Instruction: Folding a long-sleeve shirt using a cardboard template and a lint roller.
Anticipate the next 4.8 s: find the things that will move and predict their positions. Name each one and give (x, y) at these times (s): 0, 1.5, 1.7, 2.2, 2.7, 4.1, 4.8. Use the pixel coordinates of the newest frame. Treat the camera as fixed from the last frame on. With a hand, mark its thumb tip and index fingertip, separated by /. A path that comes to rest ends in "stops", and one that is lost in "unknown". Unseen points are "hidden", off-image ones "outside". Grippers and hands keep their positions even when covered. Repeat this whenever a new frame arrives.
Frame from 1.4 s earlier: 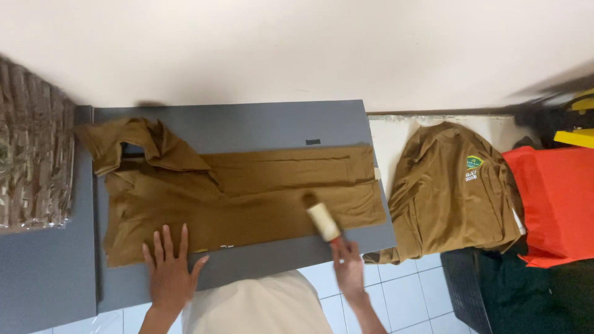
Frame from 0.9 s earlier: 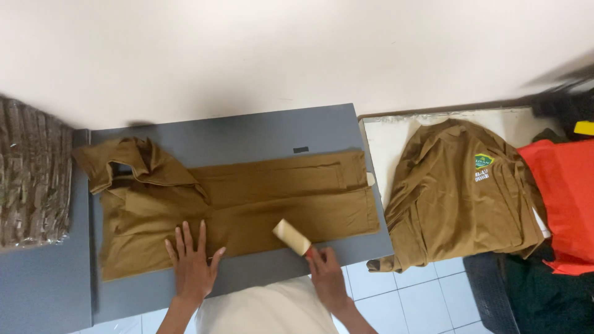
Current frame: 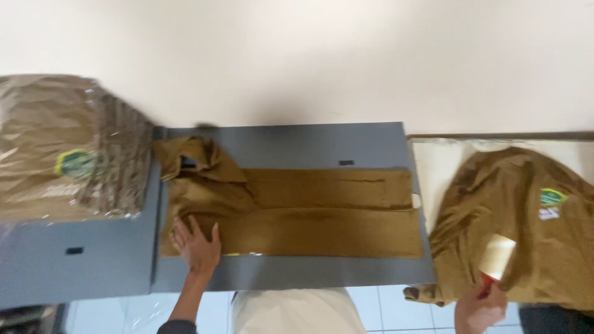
lint roller with red handle: (497, 259) hidden hidden (341, 181) (388, 226) (447, 217) (411, 230)
brown long-sleeve shirt: (290, 212) (284, 225) (291, 224) (289, 217) (275, 237) (298, 232) (286, 229)
left hand: (214, 227)/(188, 218) (245, 263)/(236, 267) (228, 263)/(224, 265) (222, 246)/(230, 238) (209, 251)/(227, 240) (182, 253)/(177, 258) (228, 251)/(228, 236)

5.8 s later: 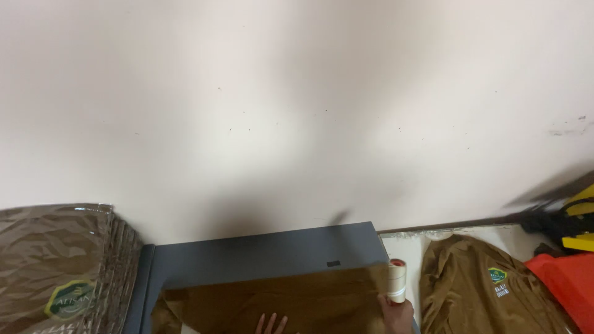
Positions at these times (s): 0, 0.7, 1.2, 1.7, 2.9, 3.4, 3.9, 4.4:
lint roller with red handle: (397, 282) (389, 303) (333, 302) (393, 326) (276, 270) (272, 255) (274, 270) (248, 270)
brown long-sleeve shirt: (274, 304) (293, 318) (287, 314) (299, 322) (293, 316) (288, 318) (278, 309) (286, 309)
left hand: outside/(294, 324) outside/(294, 299) outside/(310, 309) outside/(274, 308) outside outside outside outside
right hand: (376, 299)/(386, 297) (381, 331)/outside (340, 331)/(349, 327) outside (274, 298)/(288, 289) (266, 285)/(277, 281) (269, 289)/(282, 278) (252, 288)/(254, 279)

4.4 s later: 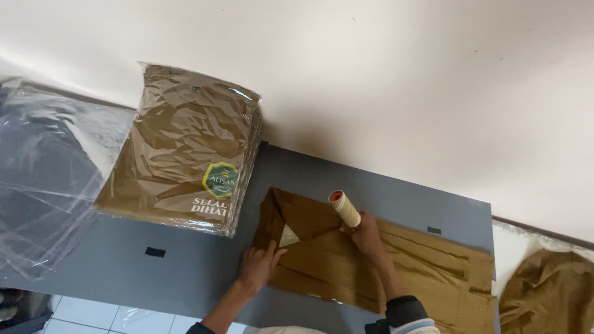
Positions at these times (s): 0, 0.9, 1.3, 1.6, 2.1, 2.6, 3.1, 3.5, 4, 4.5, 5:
lint roller with red handle: (345, 210) (407, 290) (451, 322) (415, 290) (355, 235) (311, 236) (286, 208) (275, 192) (311, 221) (451, 265) (391, 292)
brown long-sleeve shirt: (371, 264) (364, 262) (362, 279) (377, 283) (357, 269) (329, 270) (336, 268) (333, 262) (353, 249) (368, 274) (376, 279)
left hand: (284, 252)/(274, 245) (260, 270)/(262, 241) (286, 310)/(281, 282) (318, 282)/(318, 258) (283, 238)/(270, 224) (278, 217)/(261, 207) (259, 213)/(255, 213) (282, 241)/(273, 225) (296, 223)/(286, 200) (309, 239)/(300, 210) (331, 291)/(333, 262)
right hand: (343, 228)/(347, 221) (403, 314)/(407, 313) outside unknown

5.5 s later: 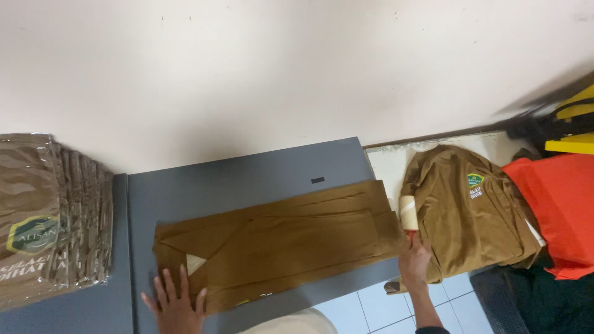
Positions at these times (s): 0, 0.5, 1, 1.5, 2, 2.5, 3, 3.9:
lint roller with red handle: (409, 215) (377, 237) (348, 262) (369, 246) (248, 317) (236, 324) (280, 318) (266, 333)
brown long-sleeve shirt: (283, 244) (273, 241) (277, 239) (290, 231) (292, 237) (291, 246) (285, 236) (293, 241)
left hand: (203, 287)/(180, 267) (157, 318)/(141, 295) (197, 318)/(169, 296) (168, 321)/(148, 321) (163, 315)/(152, 301) (166, 297)/(157, 298) (182, 320)/(174, 302) (191, 322)/(183, 295)
right hand: (408, 235)/(414, 236) (382, 261)/(386, 252) (358, 284)/(361, 273) (370, 271)/(375, 264) outside/(265, 333) outside outside outside

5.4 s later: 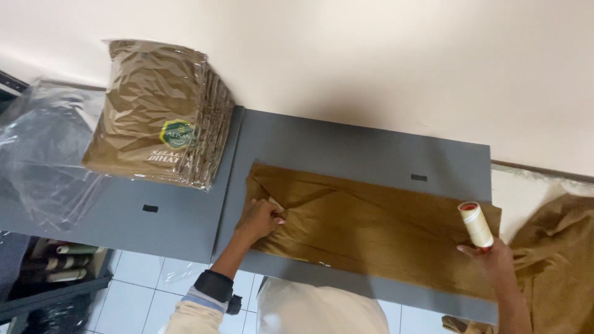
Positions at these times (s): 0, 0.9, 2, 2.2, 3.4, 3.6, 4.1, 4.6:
lint roller with red handle: (476, 226) (474, 238) (471, 239) (457, 253) (331, 275) (397, 294) (523, 311) (360, 233)
brown long-sleeve shirt: (369, 230) (370, 230) (367, 226) (368, 228) (352, 225) (357, 231) (354, 220) (377, 228)
left hand: (282, 224)/(279, 213) (276, 214)/(263, 202) (247, 228)/(243, 228) (252, 257)/(253, 244) (232, 268)/(241, 239) (240, 263)/(246, 238) (239, 255)/(238, 242) (283, 244)/(264, 216)
right hand: (463, 244)/(472, 232) (465, 250)/(472, 242) (465, 253)/(479, 263) (445, 269)/(455, 271) (327, 306)/(334, 310) (390, 323)/(394, 326) (501, 330)/outside (370, 268)/(373, 262)

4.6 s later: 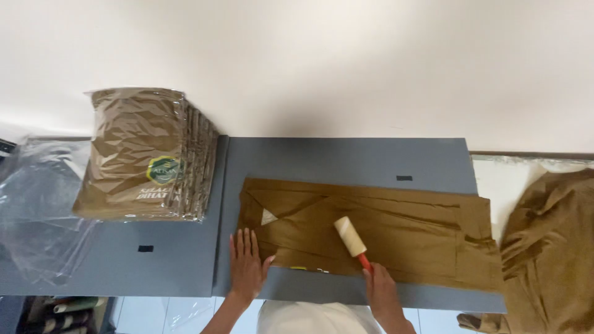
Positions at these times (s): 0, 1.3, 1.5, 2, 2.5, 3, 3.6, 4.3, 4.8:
lint roller with red handle: (351, 238) (372, 215) (360, 180) (339, 168) (341, 172) (380, 226) (360, 253) (384, 266) (533, 283)
brown long-sleeve shirt: (367, 232) (355, 236) (360, 233) (357, 230) (361, 237) (357, 243) (356, 237) (353, 234) (361, 230)
left hand: (275, 257)/(254, 231) (283, 226)/(282, 218) (306, 205)/(304, 198) (329, 203)/(325, 197) (313, 210)/(314, 200) (328, 256)/(332, 223) (345, 257)/(330, 210) (335, 261)/(332, 224) (222, 246)/(212, 225)
right hand: (364, 272)/(367, 266) (363, 229)/(374, 234) (356, 207)/(362, 204) (338, 201)/(343, 196) (337, 195)/(345, 195) (384, 243)/(395, 230) (365, 279)/(373, 279) (393, 293)/(400, 294) (514, 300)/(522, 303)

